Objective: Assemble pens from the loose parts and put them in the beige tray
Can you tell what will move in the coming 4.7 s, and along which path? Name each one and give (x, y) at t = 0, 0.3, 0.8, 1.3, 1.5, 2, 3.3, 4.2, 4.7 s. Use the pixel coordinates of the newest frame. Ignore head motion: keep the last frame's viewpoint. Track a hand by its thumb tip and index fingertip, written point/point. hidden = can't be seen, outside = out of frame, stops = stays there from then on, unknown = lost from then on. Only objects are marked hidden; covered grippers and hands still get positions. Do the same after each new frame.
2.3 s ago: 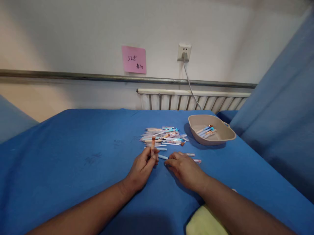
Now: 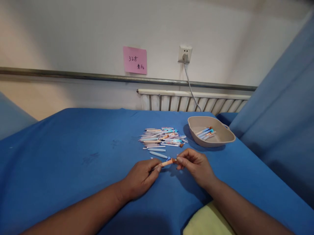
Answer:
peach pen with brown end: (166, 164) (168, 167) (169, 167) (160, 154) (158, 152) (163, 155) (165, 161) (167, 165) (169, 169)
blue pen topper: hidden hidden hidden hidden (168, 160) (172, 162) (178, 154) (179, 157) (182, 158)
small white pen part: (177, 159) (178, 158) (178, 157) (177, 151) hidden hidden (169, 164) stops
left hand: (162, 167)/(161, 175) (165, 171)/(166, 179) (167, 171)/(164, 182) (161, 160)/(163, 163) (160, 157)/(161, 160) (162, 162)/(163, 164) (163, 166)/(163, 170) (165, 169)/(168, 174) (169, 173)/(171, 178)
right hand: (177, 157)/(178, 161) (179, 157)/(181, 165) (177, 157)/(182, 164) (178, 153)/(174, 152) (173, 162)/(166, 158) (173, 166)/(172, 162) (181, 153)/(178, 151) (179, 158)/(178, 155) (176, 162)/(177, 150)

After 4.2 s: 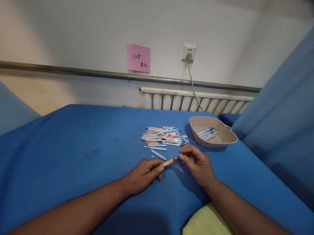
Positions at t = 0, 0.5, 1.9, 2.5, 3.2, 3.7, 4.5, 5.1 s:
peach pen with brown end: (168, 163) (170, 167) (215, 113) (207, 127) (204, 131) (204, 131) hidden hidden
blue pen topper: (180, 156) (183, 157) (224, 104) (215, 124) hidden hidden hidden hidden
light blue pen grip barrel: (158, 155) (158, 155) (158, 155) (158, 155) (158, 155) (158, 155) (161, 160) (139, 137)
left hand: (166, 167)/(169, 172) (170, 172)/(172, 177) (215, 117)/(212, 119) (209, 128)/(206, 125) (209, 121)/(207, 122) (145, 147)/(144, 149) (158, 161)/(161, 159) (139, 138)/(141, 136)
right hand: (181, 156)/(180, 154) (178, 160)/(179, 149) (168, 170)/(168, 168) (168, 171)/(167, 169) (171, 165)/(169, 165) (185, 146)/(183, 147) (182, 150)/(181, 152) (179, 151)/(176, 149)

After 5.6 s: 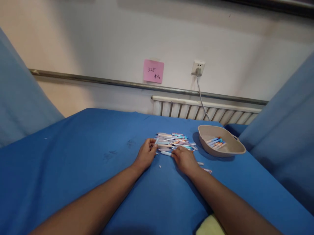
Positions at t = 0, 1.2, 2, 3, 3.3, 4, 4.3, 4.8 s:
light blue pen grip barrel: (156, 143) (157, 149) (159, 147) (159, 148) (161, 147) (161, 147) (161, 148) (165, 156)
light blue pen grip barrel: (166, 153) (171, 162) (175, 161) stops
white ink refill: (170, 155) (170, 155) (170, 155) (170, 155) (171, 159) (177, 148) (178, 148) (176, 153)
left hand: (158, 145)/(157, 143) (161, 147)/(161, 146) (163, 148)/(161, 147) (164, 149)/(162, 148) (164, 149)/(162, 147) (164, 149)/(162, 148) (164, 149)/(164, 148) (169, 158)/(171, 157)
right hand: (172, 155)/(172, 155) (177, 163)/(178, 162) (181, 160)/(180, 161) (182, 160)/(179, 161) (179, 160)/(176, 158) (183, 151)/(181, 152) stops

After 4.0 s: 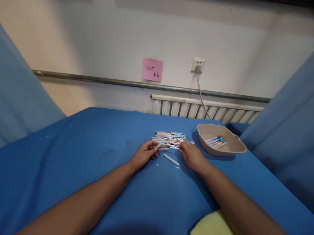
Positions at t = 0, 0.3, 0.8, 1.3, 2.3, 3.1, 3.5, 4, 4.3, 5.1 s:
light blue pen grip barrel: (158, 146) (159, 147) (162, 155) (163, 173) (163, 164) (172, 165) (171, 166) stops
white ink refill: (173, 147) (174, 146) (171, 152) (172, 163) (171, 150) (178, 162) (177, 163) hidden hidden hidden
pink patterned pen barrel: hidden hidden hidden hidden (193, 164) (186, 158) (187, 159) (184, 163) stops
left hand: (161, 148)/(160, 146) (161, 148)/(161, 147) (165, 156)/(168, 156) (172, 164)/(173, 166) (170, 157)/(172, 151) (172, 167)/(177, 163) (174, 168)/(179, 164) (176, 172)/(178, 170) stops
right hand: (181, 150)/(179, 151) (182, 148)/(180, 150) (179, 148)/(178, 151) (174, 158)/(169, 155) (198, 168)/(200, 167) (192, 155)/(193, 159) (192, 156)/(192, 159) (188, 160)/(188, 162) stops

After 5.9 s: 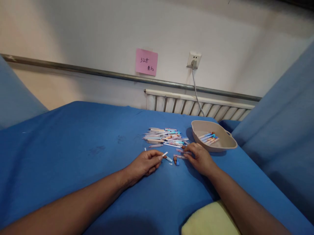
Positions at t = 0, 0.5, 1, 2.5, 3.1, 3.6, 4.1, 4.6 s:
light blue pen grip barrel: (161, 157) (156, 162) (160, 165) (159, 155) (159, 153) (159, 154) (154, 147) (160, 155)
white ink refill: (165, 154) (165, 159) (169, 163) (163, 152) (163, 151) (163, 151) (157, 144) (164, 153)
white patterned pen barrel: hidden hidden hidden hidden hidden hidden (185, 144) (179, 151)
left hand: (165, 157)/(166, 159) (165, 163)/(169, 162) (165, 167)/(171, 167) (163, 156)/(163, 158) (163, 154)/(162, 157) (164, 154)/(163, 157) (156, 148)/(158, 150) (162, 156)/(163, 158)
right hand: (185, 155)/(183, 153) (184, 156)/(183, 158) (177, 163)/(175, 164) (182, 157)/(182, 160) (185, 146)/(182, 143) (186, 149)/(184, 147) (185, 145)/(185, 147) (183, 147)/(183, 153)

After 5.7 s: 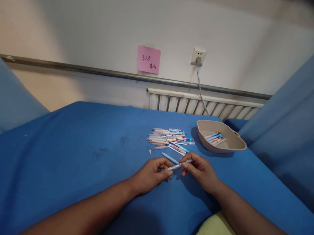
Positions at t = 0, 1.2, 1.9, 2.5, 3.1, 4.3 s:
light blue pen grip barrel: (167, 170) (163, 156) (164, 156) (163, 155) (163, 153) (165, 171)
white patterned pen barrel: (182, 164) (190, 151) hidden hidden hidden hidden
cream patterned pen barrel: hidden hidden hidden hidden (182, 137) (177, 167)
left hand: (174, 173)/(174, 173) (168, 157)/(167, 161) (168, 156)/(166, 159) (168, 155)/(167, 159) (167, 154)/(166, 158) (172, 175)/(176, 168)
right hand: (182, 165)/(181, 165) (190, 147)/(191, 152) (181, 143)/(176, 138) (182, 140)/(177, 136) (183, 138)/(181, 139) (181, 165)/(178, 167)

